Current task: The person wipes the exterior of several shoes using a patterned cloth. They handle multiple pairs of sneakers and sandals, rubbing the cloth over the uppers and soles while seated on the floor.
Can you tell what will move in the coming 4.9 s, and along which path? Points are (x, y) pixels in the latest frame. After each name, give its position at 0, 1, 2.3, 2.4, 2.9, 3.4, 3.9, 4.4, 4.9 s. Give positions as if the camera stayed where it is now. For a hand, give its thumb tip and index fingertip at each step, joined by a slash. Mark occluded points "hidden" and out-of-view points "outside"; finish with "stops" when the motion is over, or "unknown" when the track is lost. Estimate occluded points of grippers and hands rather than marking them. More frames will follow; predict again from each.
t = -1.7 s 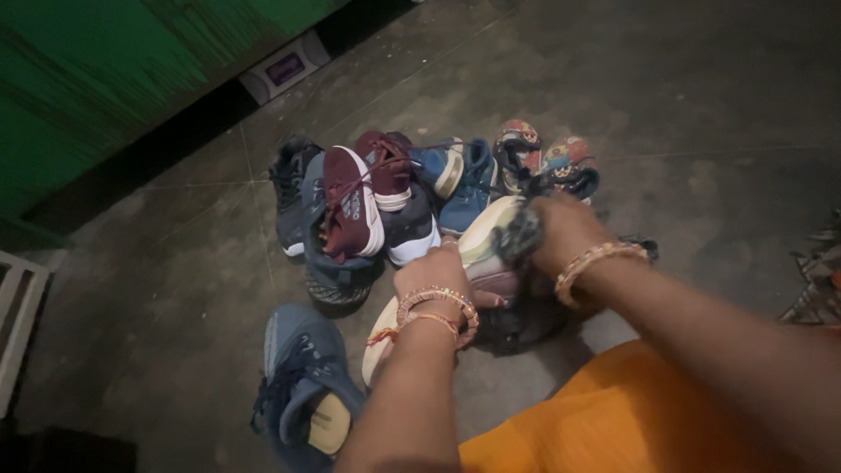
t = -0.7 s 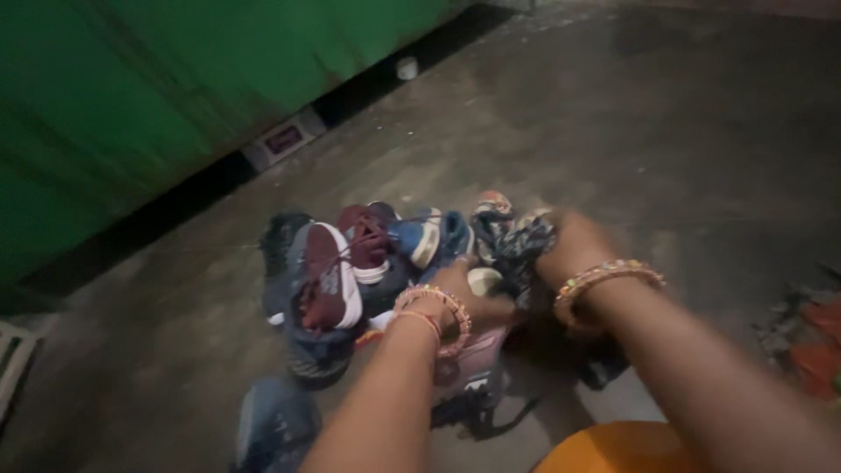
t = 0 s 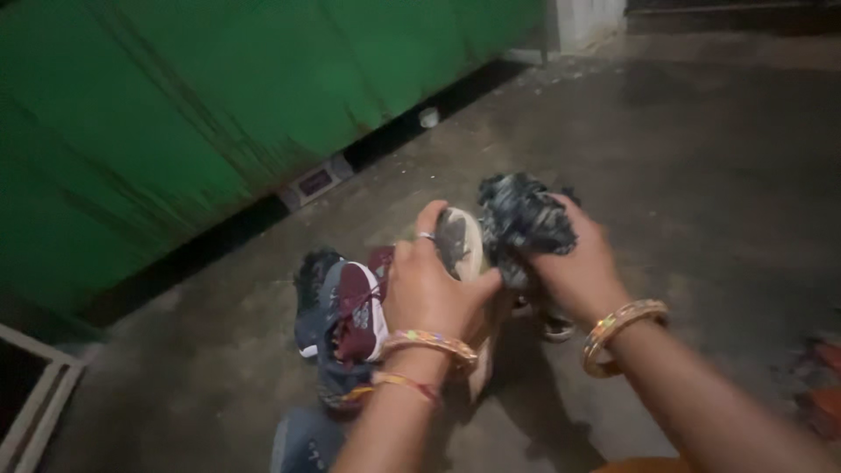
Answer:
pink and grey sneaker with cream sole: (473, 305) (476, 336) (495, 320) (495, 318) (491, 324) (460, 326) (486, 332) (469, 326) (481, 311)
dark patterned cloth: (523, 221) (508, 253) (522, 258) (520, 257) (519, 269) (495, 280) (525, 266) (503, 279) (524, 245)
left hand: (494, 274)/(436, 206) (465, 244)/(458, 248) (491, 235)/(481, 237) (487, 231)/(480, 233) (499, 240)/(486, 238) (455, 232)/(449, 233) (501, 255)/(490, 251) (471, 239)/(462, 241) (494, 219)/(484, 224)
right hand: (516, 242)/(529, 200) (514, 272)/(526, 224) (536, 283)/(522, 243) (531, 284)/(518, 238) (534, 273)/(516, 246) (515, 307)/(495, 255) (519, 269)/(517, 248) (516, 298)/(505, 266) (523, 256)/(524, 216)

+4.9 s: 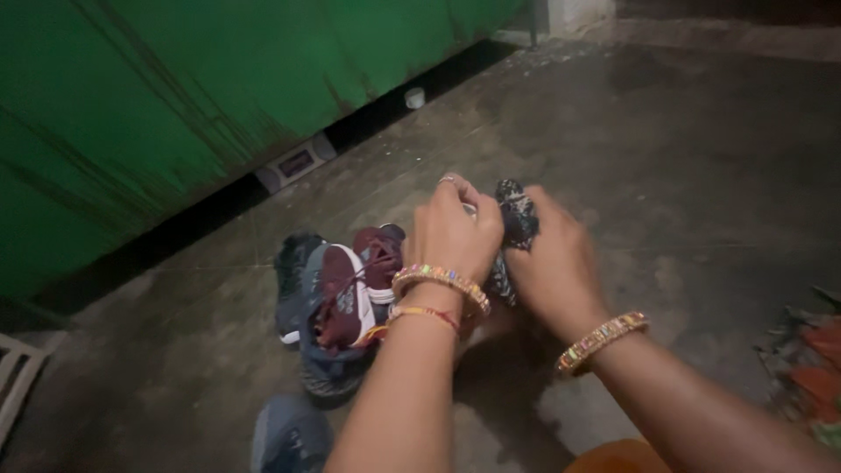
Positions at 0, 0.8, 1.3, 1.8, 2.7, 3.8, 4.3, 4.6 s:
pink and grey sneaker with cream sole: (470, 289) (445, 312) (479, 310) (449, 305) (472, 306) (465, 302) (467, 302) (472, 301)
dark patterned cloth: (514, 223) (484, 252) (511, 244) (492, 261) (495, 224) (512, 253) (497, 258) (504, 212)
left hand: (485, 198)/(474, 203) (451, 208)/(439, 211) (498, 239)/(483, 234) (467, 223)/(451, 223) (465, 215)/(446, 217) (438, 222)/(426, 224) (445, 223)/(434, 225) (444, 226)/(432, 224)
right hand: (513, 235)/(514, 195) (470, 265)/(484, 216) (508, 262)/(520, 222) (495, 274)/(489, 234) (493, 243)/(506, 213) (521, 265)/(522, 224) (516, 279)/(490, 249) (519, 237)/(503, 189)

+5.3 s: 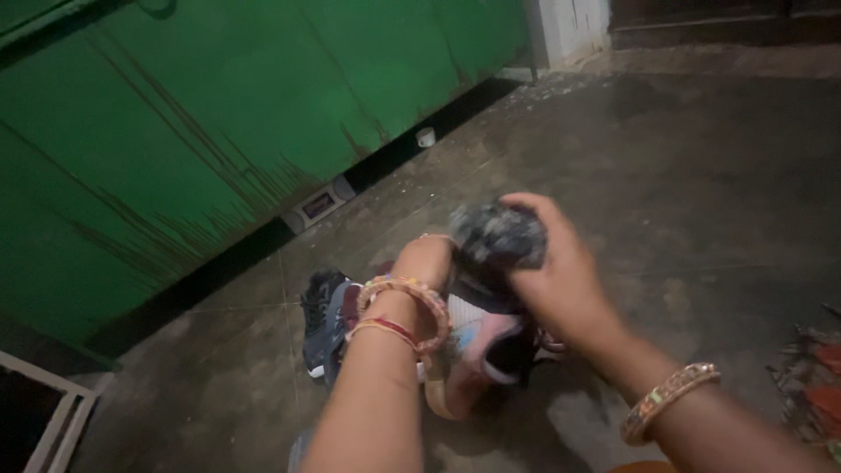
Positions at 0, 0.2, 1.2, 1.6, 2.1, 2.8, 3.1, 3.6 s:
pink and grey sneaker with cream sole: (473, 331) (462, 337) (468, 331) (470, 334) (463, 324) (468, 331) (468, 324) (459, 320)
dark patterned cloth: (499, 239) (481, 269) (493, 280) (471, 264) (507, 244) (513, 293) (492, 284) (531, 236)
left hand: (450, 256)/(452, 251) (426, 254)/(426, 255) (437, 249)/(436, 260) (438, 262)/(433, 258) (432, 252)/(427, 250) (440, 247)/(425, 245) (434, 252)/(425, 245) (429, 253)/(427, 245)
right hand: (516, 269)/(514, 212) (486, 301)/(460, 278) (513, 297)/(488, 278) (481, 290)/(465, 252) (518, 266)/(509, 219) (518, 309)/(492, 304) (484, 313)/(462, 292) (534, 243)/(526, 214)

